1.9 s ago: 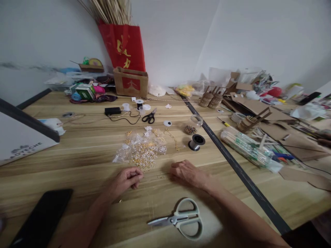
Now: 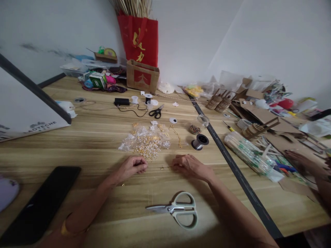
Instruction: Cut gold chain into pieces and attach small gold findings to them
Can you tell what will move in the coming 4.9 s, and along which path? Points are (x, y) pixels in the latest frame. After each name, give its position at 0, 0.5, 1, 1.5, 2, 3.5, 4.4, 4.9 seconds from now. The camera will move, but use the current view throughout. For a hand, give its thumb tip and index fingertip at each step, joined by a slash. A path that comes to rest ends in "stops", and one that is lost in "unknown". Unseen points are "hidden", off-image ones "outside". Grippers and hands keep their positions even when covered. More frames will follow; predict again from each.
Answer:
thin strand with gold beads: (162, 167) (161, 167) (162, 167) (162, 169) (163, 169) (176, 171) (175, 173) (176, 174)
left hand: (148, 166)/(145, 169) (148, 167)/(145, 169) (148, 167)/(145, 170) (149, 167)/(146, 170) (158, 168)/(155, 171) (171, 169)/(167, 172) (166, 172)/(163, 174) (161, 171)/(158, 173)
right hand: (174, 167)/(175, 170) (173, 168)/(173, 172) (170, 170)/(170, 173) (170, 170)/(171, 174) (173, 167)/(171, 168) (190, 163)/(187, 161) (198, 176)/(195, 178) (202, 172)/(200, 175)

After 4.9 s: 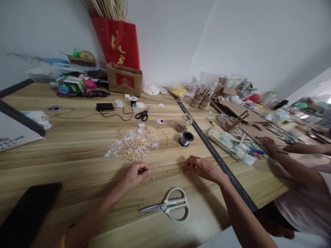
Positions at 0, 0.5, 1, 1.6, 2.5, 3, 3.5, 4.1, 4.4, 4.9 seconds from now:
thin strand with gold beads: (166, 173) (166, 173) (157, 176) (146, 174) (149, 177) (150, 175) (147, 175) (146, 173) (148, 169) (152, 166)
left hand: (151, 172)/(149, 175) (147, 171)/(145, 175) (146, 171)/(144, 175) (144, 166)/(144, 169) (142, 165)/(143, 167) (142, 163)/(142, 167) (141, 162)/(140, 165) (143, 164)/(140, 168) (140, 157)/(139, 161) (141, 157)/(142, 159)
right hand: (190, 167)/(188, 170) (194, 171)/(190, 172) (176, 165)/(173, 166) (141, 172)/(142, 168) (141, 168)/(141, 166) (141, 166)/(143, 168) (141, 167)/(144, 169) (141, 165)/(144, 168) (145, 162)/(146, 166) (148, 157)/(149, 160)

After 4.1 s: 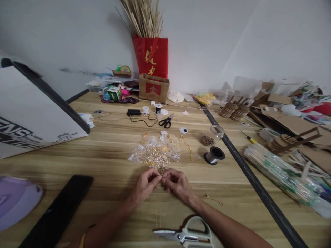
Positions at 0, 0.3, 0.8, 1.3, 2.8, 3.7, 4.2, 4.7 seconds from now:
thin strand with gold beads: (165, 189) (168, 185) (172, 181) (174, 185) (177, 186) (183, 187) stops
left hand: (163, 177)/(159, 180) (161, 168)/(159, 172) (161, 167)/(162, 170) (161, 167)/(161, 170) (162, 167)/(162, 169) (168, 179)/(174, 183) (180, 196)/(185, 194) unknown
right hand: (161, 179)/(164, 181) (165, 176)/(165, 180) (169, 170)/(169, 174) (168, 170)/(169, 173) (172, 166)/(173, 169) stops

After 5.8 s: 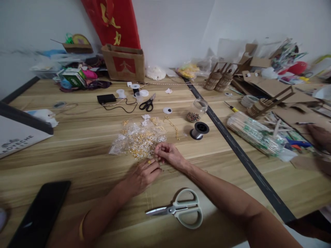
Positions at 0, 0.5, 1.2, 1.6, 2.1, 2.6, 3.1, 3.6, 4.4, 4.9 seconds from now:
left hand: (158, 173)/(160, 173) (158, 173)/(161, 174) (155, 162)/(156, 165) (161, 173)/(162, 174) (159, 172)/(159, 174) (160, 172)/(162, 171) (160, 172)/(161, 171) (160, 171)/(159, 173) (161, 172)/(159, 174) (162, 176)/(160, 175)

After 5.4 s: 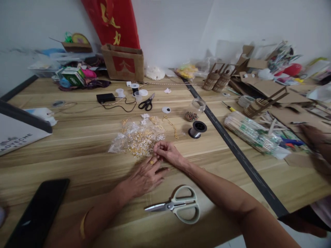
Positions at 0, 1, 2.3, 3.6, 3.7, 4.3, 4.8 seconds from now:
left hand: (163, 178)/(168, 171) (159, 169)/(156, 174) (148, 156)/(149, 160) (144, 155)/(146, 158) stops
right hand: (153, 150)/(155, 152) (153, 150)/(155, 152) (149, 157)/(151, 157) (152, 150)/(155, 152) stops

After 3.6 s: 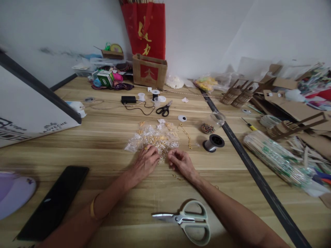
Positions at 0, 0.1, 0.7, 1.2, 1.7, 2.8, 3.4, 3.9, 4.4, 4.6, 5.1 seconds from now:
small gold finding: hidden hidden hidden hidden hidden (154, 149) (152, 146) (152, 145) (155, 147) (161, 149) (162, 152)
left hand: (159, 158)/(160, 161) (160, 158)/(160, 161) (159, 158)/(159, 161) (159, 157)/(159, 159) (157, 155)/(158, 158) (154, 151)/(156, 150) (154, 147)/(152, 146) (153, 147)/(152, 145) (156, 150)/(156, 146) (159, 153)/(159, 149) (159, 153)/(161, 151)

